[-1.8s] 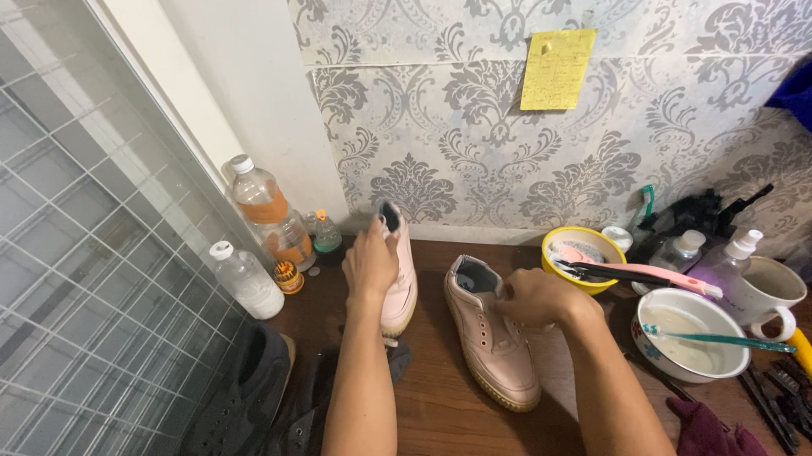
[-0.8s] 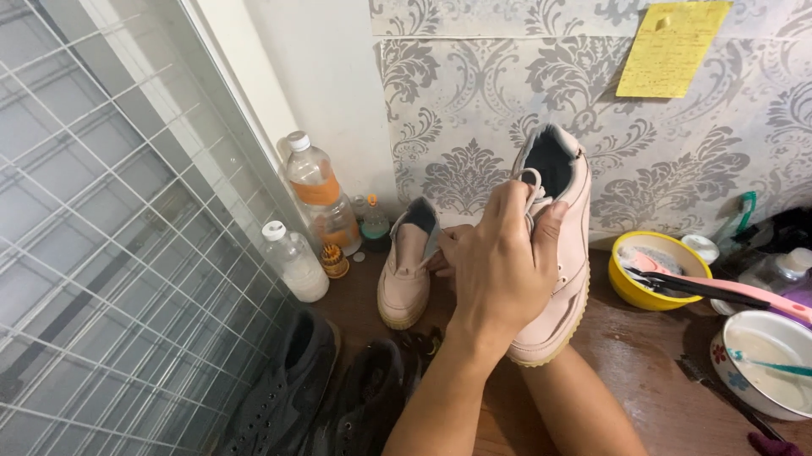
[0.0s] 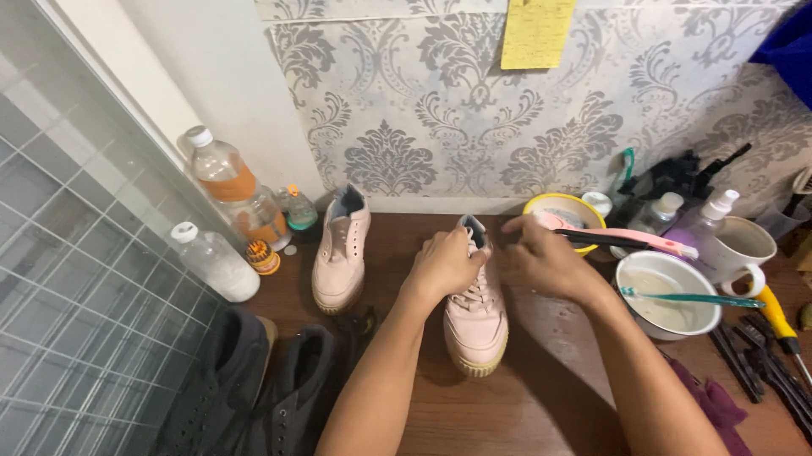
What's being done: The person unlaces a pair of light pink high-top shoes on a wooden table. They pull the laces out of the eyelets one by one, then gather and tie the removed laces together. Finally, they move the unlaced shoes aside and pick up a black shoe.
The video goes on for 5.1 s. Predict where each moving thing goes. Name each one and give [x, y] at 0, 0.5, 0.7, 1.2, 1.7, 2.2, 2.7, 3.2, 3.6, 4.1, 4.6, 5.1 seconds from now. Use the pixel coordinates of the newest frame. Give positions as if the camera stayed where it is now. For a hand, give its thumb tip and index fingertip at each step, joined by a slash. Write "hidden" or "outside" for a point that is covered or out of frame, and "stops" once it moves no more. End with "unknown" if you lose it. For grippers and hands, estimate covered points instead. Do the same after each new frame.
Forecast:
light pink high-top shoe: [475, 300] [490, 300] stops
light pink shoelace: [408, 236] [404, 264] [405, 281] [400, 249] stops
light pink shoelace: [476, 289] [476, 289] [476, 289] [476, 289] [487, 286] [485, 287] [486, 280] [485, 283] [485, 280] [493, 280] [488, 275] [486, 284]
left hand: [481, 253]/[466, 249] [425, 226]/[407, 202] [433, 236]/[432, 222] [483, 254]/[474, 272] [483, 255]/[490, 242] [489, 257]/[481, 230] [489, 260]/[486, 250] [496, 265]/[490, 237] [487, 261]/[482, 250] [492, 259]/[489, 251] [485, 256]/[489, 245] [479, 254]/[483, 249]
right hand: [512, 257]/[498, 235] [485, 267]/[485, 261] [498, 271]/[488, 251] [504, 244]/[501, 258] [517, 245]/[503, 254] [499, 259]/[497, 252] [507, 258]/[496, 242] [500, 258]/[497, 256] [512, 249]/[514, 254] [552, 256]/[555, 269] [602, 241]/[621, 259] [522, 246]/[514, 232]

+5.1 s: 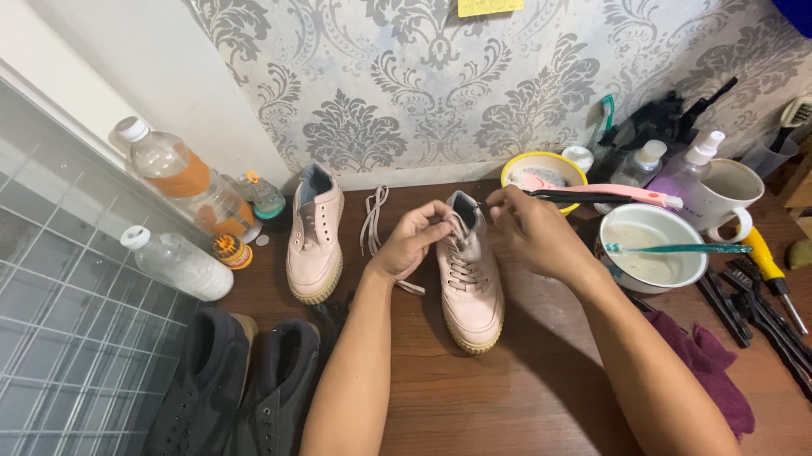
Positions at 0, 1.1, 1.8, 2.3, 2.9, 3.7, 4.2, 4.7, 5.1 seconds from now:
light pink shoelace: [463, 257] [464, 262] [465, 260] [458, 266] [457, 267] [459, 274] [460, 267] stops
left hand: [453, 227]/[457, 221] [471, 225]/[468, 239] [457, 228]/[468, 241] [447, 249]/[455, 259] [464, 204]/[448, 212] [467, 236]/[488, 235] [471, 210]/[506, 203] [456, 224]/[458, 245] [465, 222]/[452, 248]
right hand: [497, 214]/[488, 200] [479, 267]/[475, 258] [482, 265]/[470, 254] [475, 274]/[465, 262] [481, 273]/[470, 260] [481, 276]/[471, 262] [481, 274]/[470, 259] [476, 268]/[470, 248] [480, 264]/[479, 255]

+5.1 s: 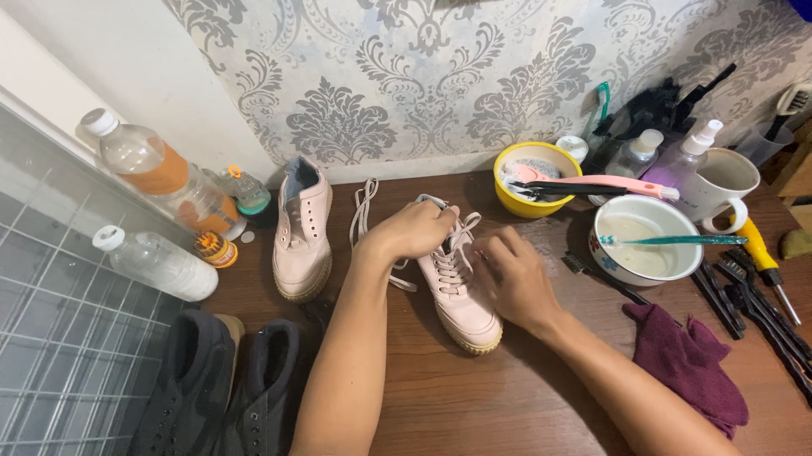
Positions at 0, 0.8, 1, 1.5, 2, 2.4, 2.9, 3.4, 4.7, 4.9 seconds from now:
right hand: [474, 259]/[473, 250] [461, 266]/[464, 269] [464, 264]/[469, 267] [466, 267]/[467, 259] [454, 270]/[470, 272] [463, 285]/[478, 279] [516, 230]/[517, 215] [451, 273]/[448, 254] [446, 283]/[453, 276] [441, 298]/[447, 293]

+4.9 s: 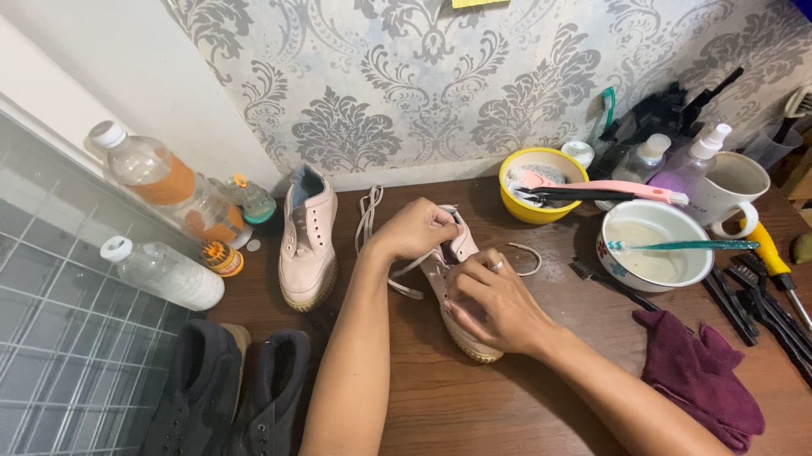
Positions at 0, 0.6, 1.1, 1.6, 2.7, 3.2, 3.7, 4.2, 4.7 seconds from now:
light pink shoelace: [448, 272] [451, 275] [454, 280] [454, 281] [468, 274] [460, 280] [452, 281] stops
left hand: [459, 231]/[451, 243] [459, 227]/[434, 240] [464, 246]/[456, 263] [470, 235]/[454, 254] [466, 236]/[471, 251] [466, 236]/[467, 252] [464, 235]/[465, 251] [472, 232]/[456, 255] [468, 233]/[467, 248]
right hand: [446, 306]/[452, 301] [419, 370]/[423, 356] [467, 285]/[475, 285] [471, 274]/[459, 265] [504, 271]/[522, 288] [476, 283]/[471, 271] [458, 286]/[460, 283] [406, 428]/[386, 403] [469, 281]/[466, 277]

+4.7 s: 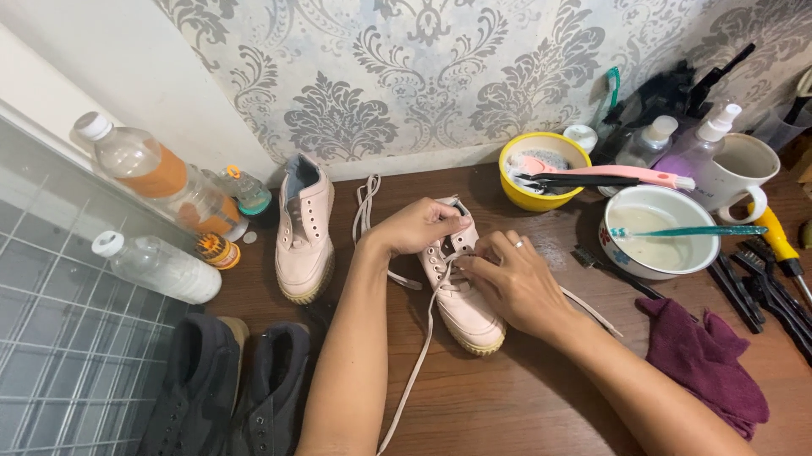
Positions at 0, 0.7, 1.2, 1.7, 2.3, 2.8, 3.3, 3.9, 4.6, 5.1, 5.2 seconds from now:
light pink shoelace: [452, 275] [460, 270] [472, 269] [463, 271] [449, 279] [458, 281] [454, 279] [456, 282] [482, 272] [488, 269] [488, 269]
right hand: [469, 272]/[466, 268] [472, 278]/[497, 282] [519, 265]/[546, 302] [491, 268]/[487, 250] [455, 320]/[461, 324] [412, 453]/[386, 444] [481, 285]/[478, 278] [470, 283]/[482, 281] [538, 264]/[550, 220] [543, 256]/[559, 278] [551, 263]/[570, 274]

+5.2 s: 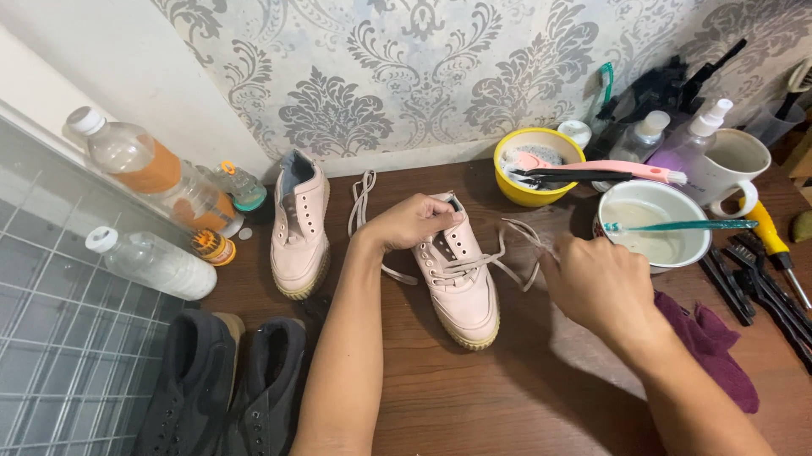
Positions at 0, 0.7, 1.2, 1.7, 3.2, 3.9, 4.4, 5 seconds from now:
light pink shoelace: [482, 262] [449, 273] [452, 278] [452, 277] [548, 311] [502, 302] [462, 287] [468, 281]
left hand: [462, 222]/[461, 237] [462, 216]/[446, 235] [464, 215]/[439, 233] [457, 221]/[457, 236] stops
right hand: [545, 256]/[563, 267] [450, 302]/[457, 307] outside [476, 290]/[471, 280] [729, 361]/[718, 337] [522, 265]/[535, 294] [472, 295]/[482, 289] [489, 293]/[478, 274]

